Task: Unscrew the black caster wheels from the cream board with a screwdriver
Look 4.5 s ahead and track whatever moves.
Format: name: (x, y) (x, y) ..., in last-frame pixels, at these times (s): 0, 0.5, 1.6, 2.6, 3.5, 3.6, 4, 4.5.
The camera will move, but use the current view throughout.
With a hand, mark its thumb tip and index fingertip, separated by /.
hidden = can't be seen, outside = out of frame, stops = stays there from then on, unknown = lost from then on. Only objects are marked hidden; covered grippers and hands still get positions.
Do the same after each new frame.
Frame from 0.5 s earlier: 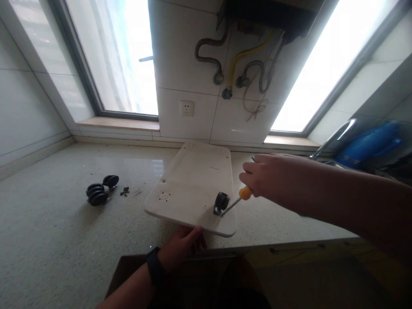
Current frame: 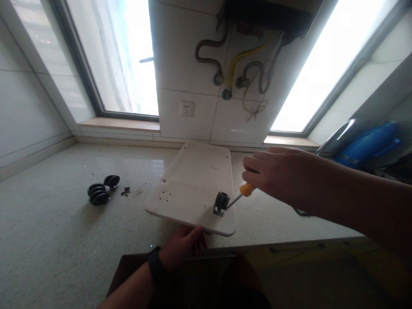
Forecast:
yellow and black screwdriver: (247, 189) hidden (224, 210) (229, 233) (260, 231) (266, 230) (272, 232) (258, 225)
small dark screw: hidden hidden hidden (216, 247) (127, 192) (120, 195) (121, 194) hidden
left hand: (202, 225)/(205, 246) (202, 224)/(207, 238) (213, 238)/(218, 252) (220, 269)/(213, 245) (129, 192)/(128, 191) (122, 194)/(121, 194) (121, 196)/(120, 195) (121, 197)/(126, 196)

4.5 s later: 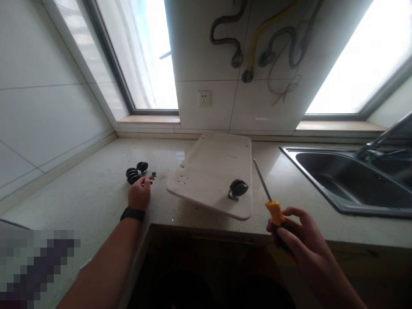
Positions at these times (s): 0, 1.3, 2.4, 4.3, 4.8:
yellow and black screwdriver: (274, 210) (242, 165) (238, 166) (238, 167) (240, 169)
left hand: (149, 179)/(153, 179) (191, 194)/(196, 204) (193, 195)/(198, 212) stops
right hand: (277, 221)/(281, 214) (242, 159)/(244, 139) (227, 163)/(252, 148) (244, 160)/(244, 155) (240, 157)/(247, 156)

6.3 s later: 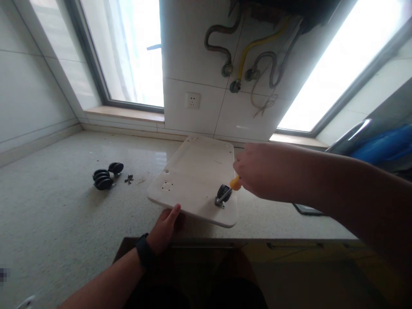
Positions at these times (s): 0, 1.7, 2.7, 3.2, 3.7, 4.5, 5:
yellow and black screwdriver: (236, 183) (231, 182) (228, 169) (228, 170) (227, 169) (223, 168) (231, 164)
right hand: (244, 177)/(251, 181) (227, 177)/(233, 172) (221, 158)/(227, 147) (223, 156)/(228, 146) (223, 157)/(221, 150) (224, 161)/(221, 132) (235, 158)/(236, 126)

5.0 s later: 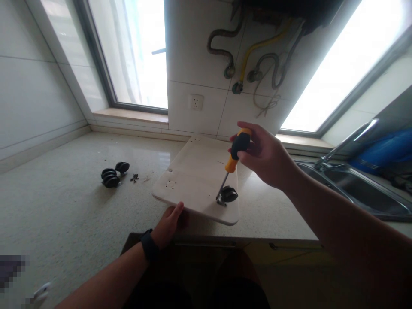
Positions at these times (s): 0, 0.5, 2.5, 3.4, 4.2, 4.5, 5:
yellow and black screwdriver: (232, 162) (244, 181) (276, 221) hidden (244, 238) (254, 221) (253, 219)
cream board: (200, 178) (203, 177) (203, 177) (207, 177) (216, 184) (219, 182) (224, 182)
small dark screw: (216, 200) (206, 217) (136, 175) hidden hidden hidden hidden
left hand: (183, 201)/(186, 220) (201, 219)/(208, 222) (133, 178)/(135, 174) (203, 213)/(203, 235) (176, 202)/(168, 221) (171, 194)/(169, 212) (167, 186)/(164, 199)
right hand: (236, 157)/(237, 126) (256, 169)/(260, 155) (286, 213)/(289, 202) unknown

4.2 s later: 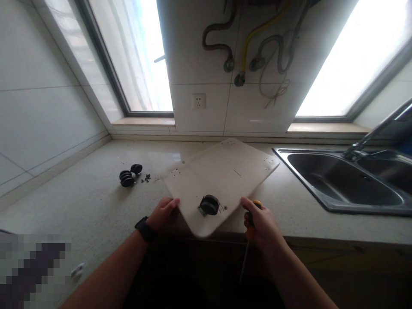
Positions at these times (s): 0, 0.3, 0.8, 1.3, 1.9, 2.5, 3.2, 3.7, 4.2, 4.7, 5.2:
yellow and black screwdriver: (250, 233) (262, 217) (262, 215) (267, 240) (268, 244) (282, 252) (195, 165) (190, 165) (181, 167) stops
cream board: (220, 180) (223, 178) (227, 178) (238, 184) stops
black caster wheel: (209, 204) (209, 204) (209, 204) (189, 202) (182, 198) (175, 194) (174, 198) (179, 195) (176, 196) (175, 195) (173, 196)
left hand: (180, 198)/(175, 216) (176, 191)/(176, 207) (171, 184)/(170, 195) (203, 209)/(192, 194) (178, 210)/(187, 188) (172, 204)/(181, 183) (182, 190)/(191, 179) (187, 187)/(194, 186) (188, 187)/(193, 187) (191, 197)/(191, 184) (179, 198)/(185, 186)
right hand: (241, 197)/(246, 204) (261, 186)/(262, 190) (261, 188)/(265, 193) (268, 209)/(270, 214) (269, 210)/(270, 215) (273, 232)/(274, 230) (194, 144)/(207, 140) (187, 148)/(198, 144) (170, 159)/(186, 147) (167, 161)/(187, 150) (172, 162)/(183, 149)

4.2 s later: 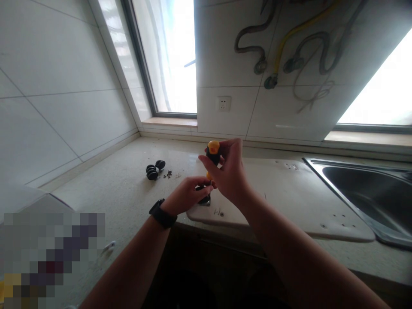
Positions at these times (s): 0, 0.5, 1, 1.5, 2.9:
left hand: (213, 188)/(217, 189) (215, 198)/(215, 186) (204, 198)/(209, 186) (197, 195)/(211, 184) (213, 184)/(217, 181)
right hand: (202, 158)/(218, 148) (199, 160)/(218, 151) (204, 161)/(215, 150) (214, 156)/(215, 143) (214, 158)/(212, 142)

